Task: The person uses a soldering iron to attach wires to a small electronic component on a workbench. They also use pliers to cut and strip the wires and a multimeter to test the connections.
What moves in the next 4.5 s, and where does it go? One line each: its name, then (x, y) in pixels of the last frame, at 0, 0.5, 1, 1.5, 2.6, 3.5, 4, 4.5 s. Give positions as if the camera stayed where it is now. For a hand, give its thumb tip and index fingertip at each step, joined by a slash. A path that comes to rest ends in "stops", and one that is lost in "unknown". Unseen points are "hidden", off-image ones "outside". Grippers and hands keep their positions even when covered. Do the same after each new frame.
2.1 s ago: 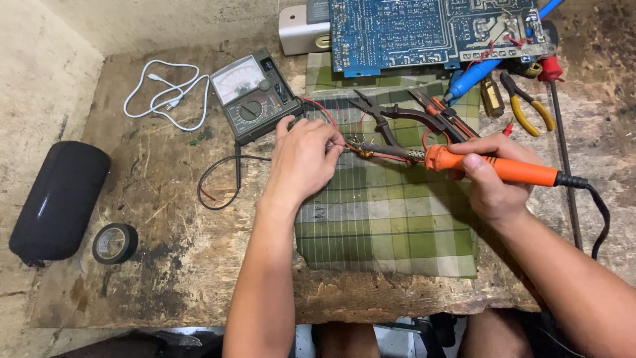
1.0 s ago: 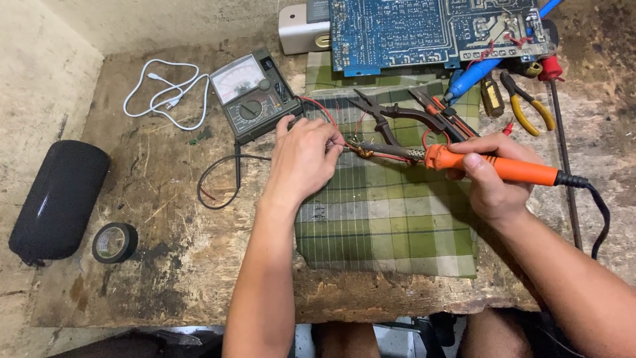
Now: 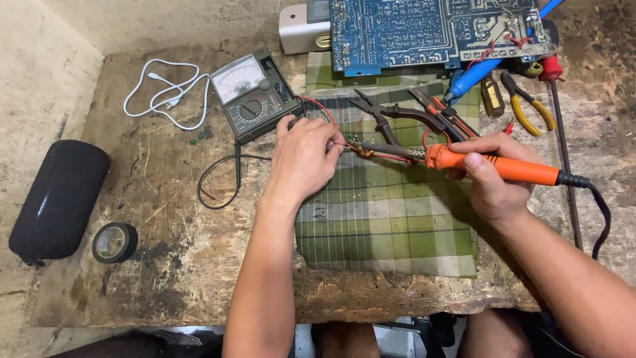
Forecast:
orange soldering iron: (468, 161) (467, 162) (529, 144) outside hidden outside stops
small yellow toroid coil with leads: (366, 151) (366, 151) (366, 151) (366, 151) (364, 137) (392, 97) (388, 93) (365, 79)
yellow-handled cutting pliers: (526, 101) (526, 101) (526, 101) (526, 101) (526, 101) (526, 101) (514, 92) (522, 71)
left hand: (340, 145)/(341, 146) (340, 145)/(341, 145) (334, 143)/(342, 138) (343, 123)/(329, 125) (301, 100)/(297, 100) (396, 103)/(390, 95) (404, 99)/(388, 86) (370, 90)/(363, 80)
right hand: (468, 153)/(458, 147) (469, 153)/(457, 146) (540, 133)/(523, 128) outside (359, 150)/(367, 133) (464, 83)/(467, 67) (511, 110)/(514, 105) (532, 58)/(527, 64)

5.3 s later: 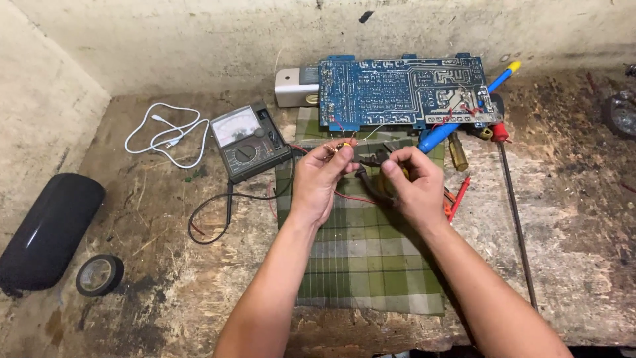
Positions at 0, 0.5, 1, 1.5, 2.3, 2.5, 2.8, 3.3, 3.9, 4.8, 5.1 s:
small yellow toroid coil with leads: (346, 146) (344, 147) (347, 154) (341, 153) (341, 154) (342, 154) (328, 143) (373, 170) (373, 169) (340, 197) (340, 205)
left hand: (350, 148)/(351, 140) (349, 150)/(349, 140) (359, 156)/(355, 146) (354, 153)/(350, 146) (351, 156)/(350, 149) (355, 157)/(353, 149) (338, 147)/(334, 136) (372, 172)/(380, 167) (370, 173)/(376, 168) (299, 187)/(306, 173) (274, 172)/(277, 159)
right hand: (385, 163)/(390, 167) (372, 172)/(379, 177) (374, 167)/(372, 172) (372, 168)/(374, 173) (381, 171)/(386, 190) (385, 168)/(388, 191) (396, 168)/(403, 180) (405, 158)/(403, 140) (395, 164)/(394, 161) (369, 201)/(372, 199) (369, 215)/(374, 212)

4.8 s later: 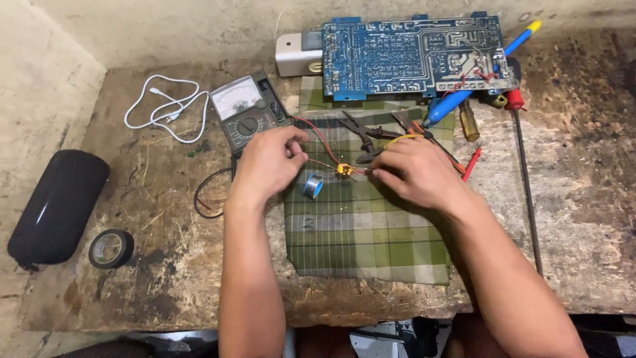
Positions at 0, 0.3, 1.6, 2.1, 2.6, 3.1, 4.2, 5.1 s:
small yellow toroid coil with leads: (345, 170) (344, 178) (344, 178) (344, 178) (344, 178) (344, 178) (371, 149) (377, 146)
short thin red wire: hidden hidden hidden hidden (371, 154) (390, 117) (348, 115) (364, 115)
left hand: (302, 160)/(309, 145) (276, 144)/(279, 131) (268, 159)/(265, 156) (270, 120)/(269, 118) (371, 165)/(368, 149) (357, 145)/(359, 136) (330, 141)/(335, 142) (362, 164)/(363, 161)
right hand: (375, 173)/(378, 171) (375, 187)/(380, 184) (400, 128)/(399, 130) (411, 126)/(407, 118) (377, 157)/(370, 150) (419, 120)/(416, 117) (370, 161)/(372, 146) (376, 155)/(382, 141)

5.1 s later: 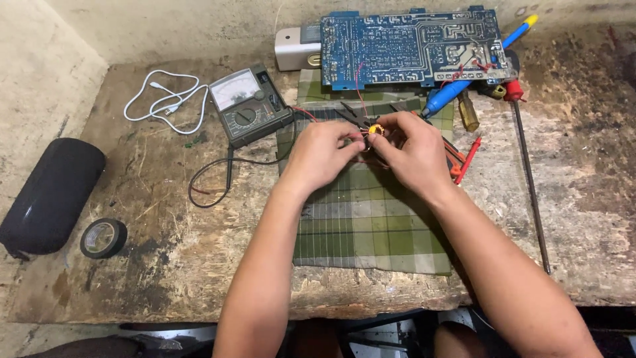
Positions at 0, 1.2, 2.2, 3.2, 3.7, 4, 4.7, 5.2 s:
small yellow toroid coil with leads: (375, 131) (357, 154) (356, 157) hidden hidden (354, 159) stops
blue spool of solder wire: hidden hidden (311, 172) (303, 159) (302, 160) (304, 161) (306, 160) (299, 157)
short thin red wire: (361, 96) (341, 113) (335, 128) stops
left hand: (359, 146)/(360, 144) (341, 155)/(340, 156) (321, 174)/(306, 164) (298, 161)/(295, 158) (294, 161)/(293, 157) (294, 160)/(292, 156) (293, 161)/(292, 158) (293, 158)/(281, 163)
right hand: (374, 139)/(379, 124) (354, 160)/(366, 150) (357, 166)/(366, 153) (342, 146)/(342, 143) (338, 148)/(339, 141) (339, 129)/(340, 128) (350, 108)/(355, 107) (533, 97)/(530, 82)

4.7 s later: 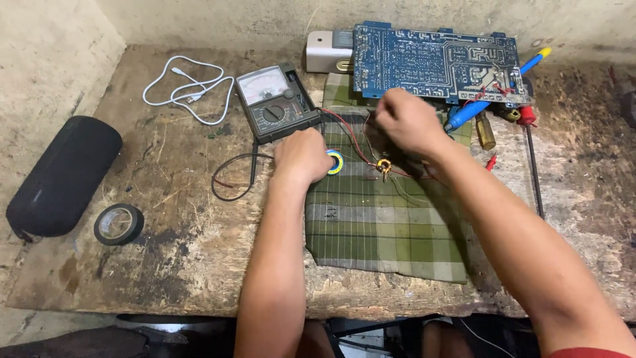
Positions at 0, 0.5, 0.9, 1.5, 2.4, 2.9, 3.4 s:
blue spool of solder wire: (333, 162) (328, 159) (302, 123) (301, 123) (310, 122) (310, 124) (344, 133)
left hand: (323, 161)/(320, 158) (324, 159)/(312, 163) (305, 123)/(297, 125) (304, 121)/(293, 122) (312, 121)/(301, 122) (312, 125)/(301, 128) (360, 143)/(346, 145)
right hand: (380, 115)/(383, 115) (550, 121)/(548, 108) (343, 154)/(344, 146) (337, 161)/(341, 159) (554, 168)/(559, 149) (367, 207)/(372, 207) (597, 157)/(598, 158)

